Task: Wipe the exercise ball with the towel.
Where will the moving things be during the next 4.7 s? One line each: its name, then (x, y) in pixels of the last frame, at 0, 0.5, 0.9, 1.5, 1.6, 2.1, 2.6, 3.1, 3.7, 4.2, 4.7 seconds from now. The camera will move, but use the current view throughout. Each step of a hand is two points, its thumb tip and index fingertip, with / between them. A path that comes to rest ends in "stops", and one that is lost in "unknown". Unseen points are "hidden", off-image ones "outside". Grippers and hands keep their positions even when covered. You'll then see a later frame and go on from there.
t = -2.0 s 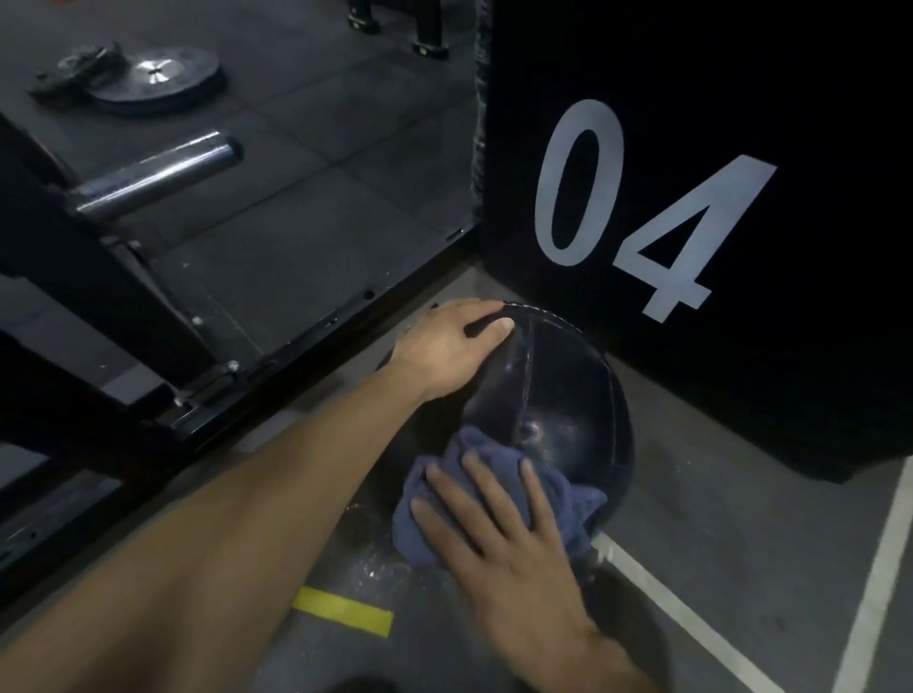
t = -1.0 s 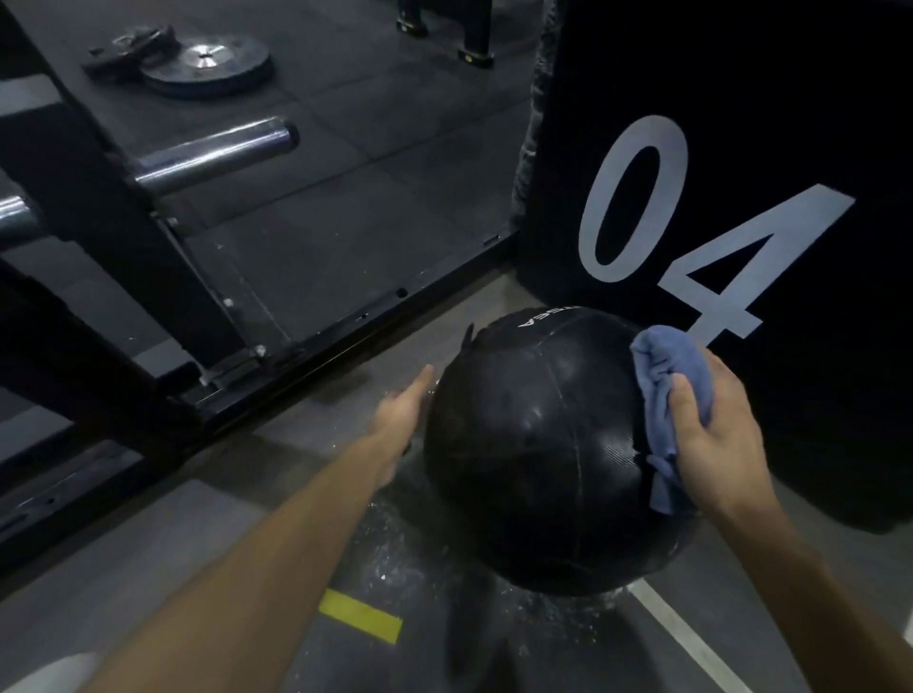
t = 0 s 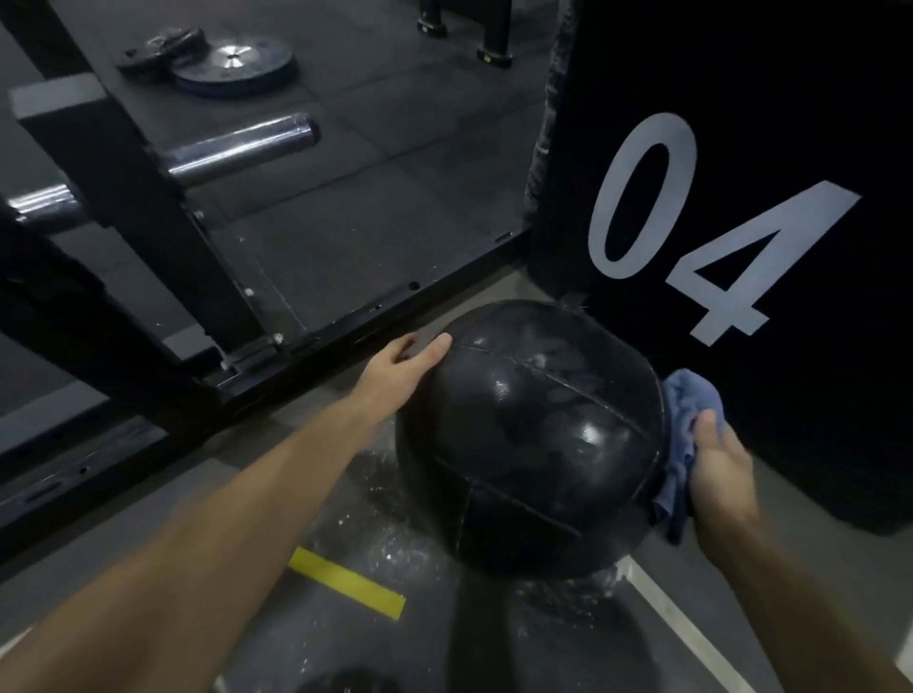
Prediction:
black medicine ball: (534, 439) (535, 450) (522, 451) (533, 457) (534, 461) (541, 464) (554, 478) (579, 503) (575, 504) (590, 518) (598, 534)
blue towel: (686, 443) (653, 411) (667, 485) (650, 420) (654, 421) (584, 416) (606, 390) (598, 414) (630, 451) (617, 441) (608, 408)
left hand: (453, 331)/(420, 333) (418, 351)/(445, 388) (439, 312)/(451, 328) (450, 361)/(442, 345) (455, 367)/(444, 356) (471, 381)/(464, 344) (514, 406)/(497, 356) (550, 482)/(520, 412) (546, 468)/(532, 417) (545, 424)/(558, 397) (548, 390)/(548, 349)
right hand: (709, 405)/(681, 407) (669, 375)/(647, 383) (695, 448)/(653, 472) (675, 377)/(647, 373) (676, 377)/(649, 370) (521, 437)/(535, 369) (575, 348)/(583, 319) (574, 352)/(575, 345) (601, 445)/(597, 376) (611, 384)/(602, 373) (605, 360)/(589, 346)

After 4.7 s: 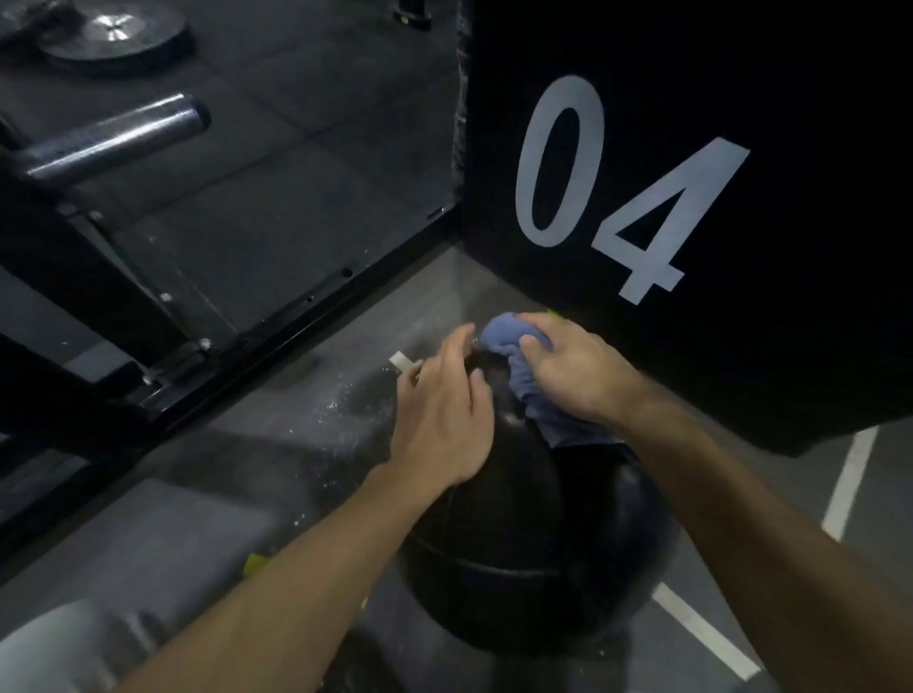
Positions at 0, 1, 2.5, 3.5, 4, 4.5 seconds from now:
black medicine ball: (532, 503) (519, 488) (531, 448) (470, 460) (439, 455) (439, 459)
blue towel: (535, 380) (552, 365) (461, 336) (357, 372) (363, 346) (367, 405)
left hand: (474, 370)/(473, 329) (600, 399)/(578, 333) (427, 309)/(449, 324) (352, 340)/(370, 359) (353, 318)/(363, 331) (388, 433)/(367, 373)
right hand: (527, 334)/(513, 322) (635, 391)/(626, 351) (631, 354)/(616, 324) (605, 411)/(591, 382) (573, 403)/(568, 372) (533, 366)/(534, 335)

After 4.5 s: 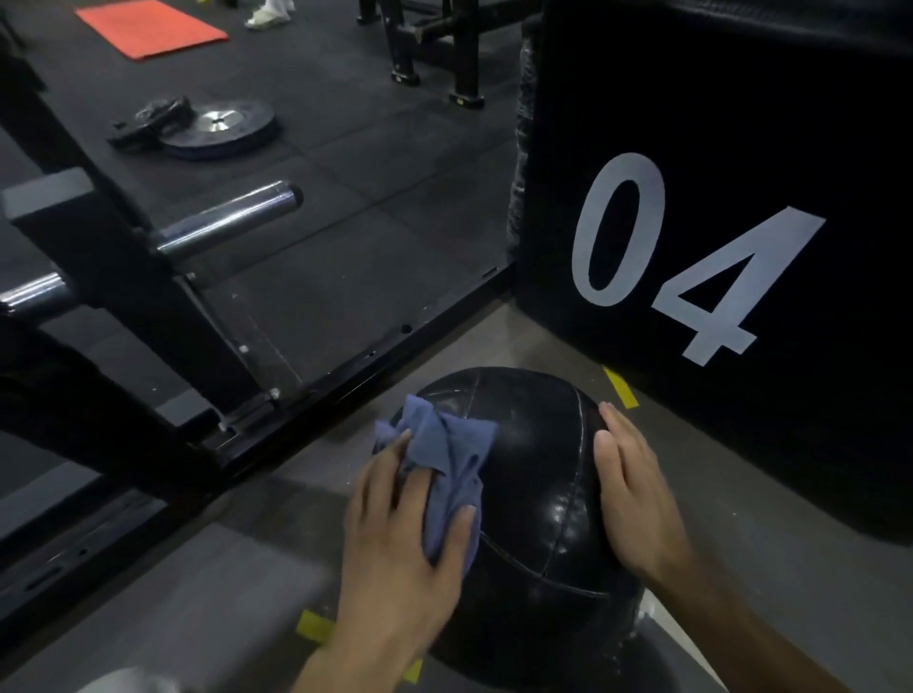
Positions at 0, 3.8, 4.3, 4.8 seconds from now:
black medicine ball: (506, 526) (489, 576) (487, 563) (496, 529)
blue towel: (442, 469) (484, 427) (394, 437) (376, 428)
left hand: (464, 499)/(441, 435) (481, 440)/(486, 431) (389, 438)/(400, 417) (372, 430)/(381, 415)
right hand: (607, 434)/(603, 399) (616, 540)/(620, 473) (571, 515)/(573, 451) (587, 440)/(572, 396)

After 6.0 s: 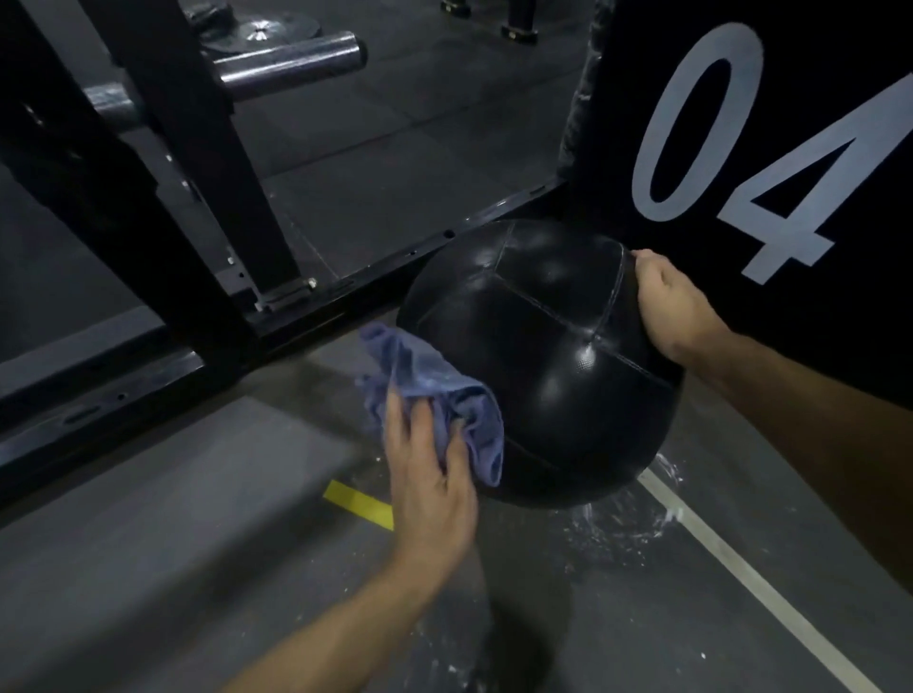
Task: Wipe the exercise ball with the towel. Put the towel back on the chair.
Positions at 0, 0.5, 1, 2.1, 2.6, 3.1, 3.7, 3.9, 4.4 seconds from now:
black medicine ball: (542, 363) (514, 366) (535, 353) (532, 382) stops
blue towel: (435, 400) (578, 302) (552, 373) (526, 259) (500, 294) (482, 294) (528, 187) (515, 194) outside
left hand: (452, 424)/(434, 381) (593, 351)/(617, 314) (520, 344)/(550, 317) (536, 276)/(491, 188) (398, 252)/(400, 277) (427, 258)/(438, 247) (518, 214)/(546, 198) (526, 210)/(521, 215) (529, 262)/(514, 257)
right hand: (652, 257)/(626, 273) (614, 275)/(611, 269) (623, 234)/(620, 240) (553, 239)/(558, 241) (483, 224)/(524, 207) (461, 290)/(486, 225) (527, 207)/(533, 126) (541, 236)/(528, 181) (816, 18)/outside

